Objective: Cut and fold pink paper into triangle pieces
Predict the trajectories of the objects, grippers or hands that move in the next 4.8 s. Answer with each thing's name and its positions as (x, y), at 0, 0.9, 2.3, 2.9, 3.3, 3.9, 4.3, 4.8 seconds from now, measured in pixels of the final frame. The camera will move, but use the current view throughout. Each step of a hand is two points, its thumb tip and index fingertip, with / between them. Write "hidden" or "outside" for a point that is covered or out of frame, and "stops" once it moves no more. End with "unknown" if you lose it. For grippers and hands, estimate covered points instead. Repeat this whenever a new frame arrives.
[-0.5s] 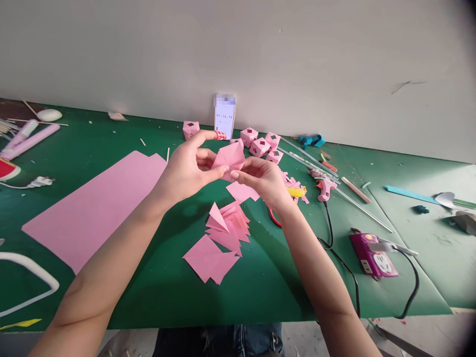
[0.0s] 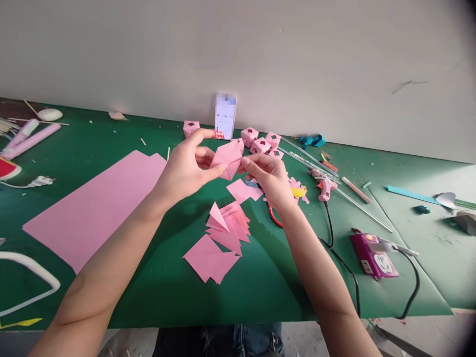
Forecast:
small pink folding paper: (228, 159) (226, 157) (222, 165) (227, 172) (227, 171) (229, 175) (229, 175) (222, 167)
left hand: (227, 168)/(222, 139) (224, 166)/(218, 135) (221, 168)/(219, 135) (228, 172)/(227, 138) (229, 173)/(226, 139) (230, 176)/(230, 144) (231, 176)/(231, 146) (225, 169)/(223, 140)
right hand: (240, 157)/(239, 166) (227, 168)/(228, 175) (234, 165)/(230, 165) (229, 174)/(234, 178) (229, 171)/(238, 180) (232, 166)/(242, 179) (237, 162)/(243, 176) (228, 170)/(237, 184)

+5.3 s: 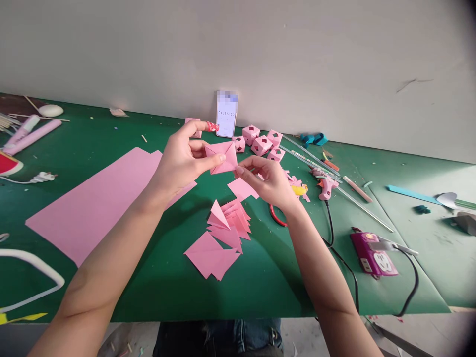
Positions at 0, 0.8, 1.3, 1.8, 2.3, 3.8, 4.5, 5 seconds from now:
small pink folding paper: (222, 157) (233, 157) (234, 160) (237, 162) (242, 161) (242, 163) (242, 166) (246, 153)
left hand: (225, 160)/(218, 133) (233, 156)/(223, 125) (232, 156)/(220, 130) (240, 158)/(230, 140) (237, 170)/(232, 145) (237, 155)/(228, 129) (237, 161)/(225, 132) (240, 158)/(224, 127)
right hand: (234, 166)/(237, 176) (243, 151)/(245, 166) (237, 160)/(237, 152) (251, 149)/(249, 153) (248, 157)/(255, 138) (235, 162)/(235, 153) (237, 162)/(238, 154) (237, 159)/(239, 146)

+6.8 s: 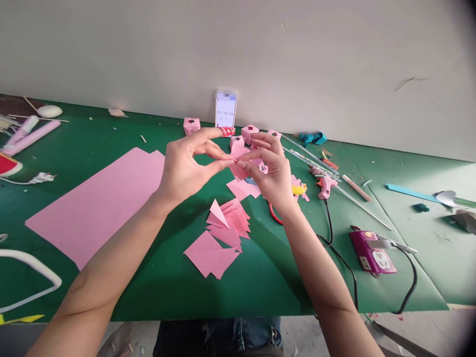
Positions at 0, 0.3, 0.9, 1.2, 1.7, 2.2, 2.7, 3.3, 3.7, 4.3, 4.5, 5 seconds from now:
small pink folding paper: (240, 161) (238, 154) (230, 157) (236, 158) (234, 161) (229, 164) (228, 168) (229, 167) (231, 165) (233, 163) (234, 165) (236, 167)
left hand: (234, 160)/(230, 135) (230, 153)/(224, 123) (227, 152)/(223, 129) (232, 154)/(226, 128) (226, 161)/(242, 129) (230, 160)/(228, 130) (229, 166)/(230, 138) (226, 162)/(225, 136) (227, 161)/(226, 136) (227, 161)/(230, 139) stops
right hand: (239, 158)/(237, 157) (246, 152)/(245, 139) (243, 157)/(241, 152) (246, 155)/(244, 160) (237, 160)/(233, 151) (236, 162)/(231, 161) (231, 164)/(230, 165) (231, 165)/(231, 162) (235, 160)/(234, 168) (237, 150)/(242, 170) (236, 151)/(242, 171) (235, 158)/(238, 166)

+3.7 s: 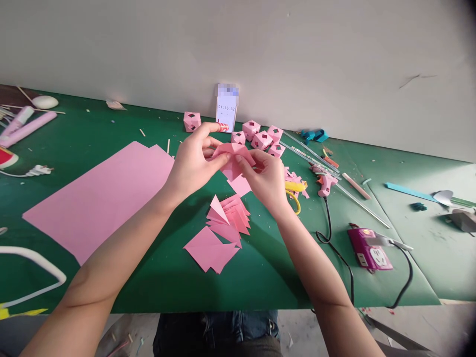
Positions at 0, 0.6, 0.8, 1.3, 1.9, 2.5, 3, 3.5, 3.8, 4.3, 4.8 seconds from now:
small pink folding paper: (232, 161) (234, 158) (235, 161) (237, 162) (235, 161) (230, 163) (229, 165) (224, 165) (227, 167) (233, 170) (233, 174)
left hand: (228, 156)/(227, 130) (229, 157)/(232, 133) (232, 157)/(232, 136) (230, 155)/(232, 133) (234, 158)/(232, 133) (229, 161)/(232, 137) (228, 158)/(230, 134) (226, 150)/(225, 125) (229, 156)/(233, 132) (232, 157)/(233, 131) (235, 162)/(242, 145)
right hand: (237, 156)/(235, 163) (239, 145)/(244, 165) (238, 146)/(244, 167) (237, 153)/(239, 162) (236, 156)/(229, 163) (233, 158)/(231, 162) (238, 158)/(229, 160) (231, 158)/(229, 164) (224, 162)/(233, 162) (229, 161)/(232, 166) (234, 168)/(235, 176)

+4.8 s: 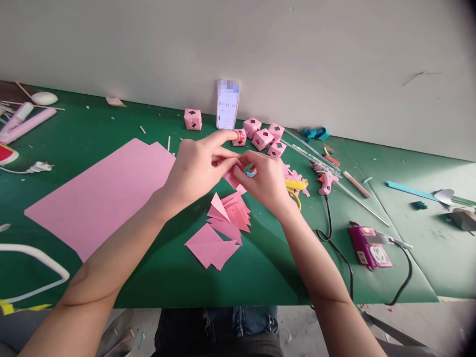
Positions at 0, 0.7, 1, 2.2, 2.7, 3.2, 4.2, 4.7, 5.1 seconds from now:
small pink folding paper: (234, 172) (238, 163) (230, 164) (239, 149) (240, 155) (239, 151) (228, 153) (232, 161) (234, 162)
left hand: (237, 159)/(243, 142) (241, 155)/(235, 129) (238, 155)/(236, 139) (235, 153)/(233, 133) (237, 158)/(238, 141) (234, 155)/(238, 152) (219, 146)/(225, 129) (228, 158)/(236, 137) (225, 152)/(228, 121)
right hand: (235, 165)/(236, 173) (240, 154)/(237, 164) (238, 160)/(227, 162) (234, 149)/(239, 148) (238, 153)/(240, 155) (241, 152)/(241, 153) (250, 156)/(247, 155) (237, 160)/(237, 166) (243, 156)/(240, 161)

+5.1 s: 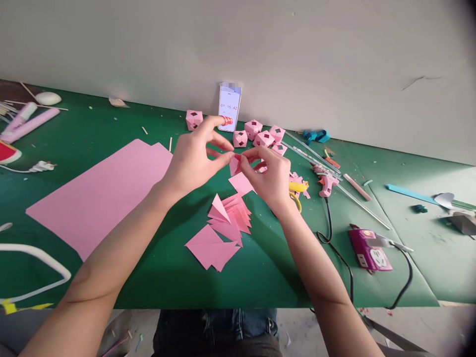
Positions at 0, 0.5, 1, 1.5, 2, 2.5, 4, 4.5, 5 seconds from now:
small pink folding paper: (236, 164) (235, 161) (238, 154) (235, 159) (236, 167) (236, 166) (236, 163) (231, 175) (233, 174)
left hand: (227, 154)/(230, 124) (228, 154)/(232, 123) (240, 154)/(233, 119) (228, 156)/(229, 127) (231, 162)/(244, 133) (228, 158)/(236, 136) (235, 157)/(234, 126) (227, 166)/(229, 156) (211, 205)/(227, 199)

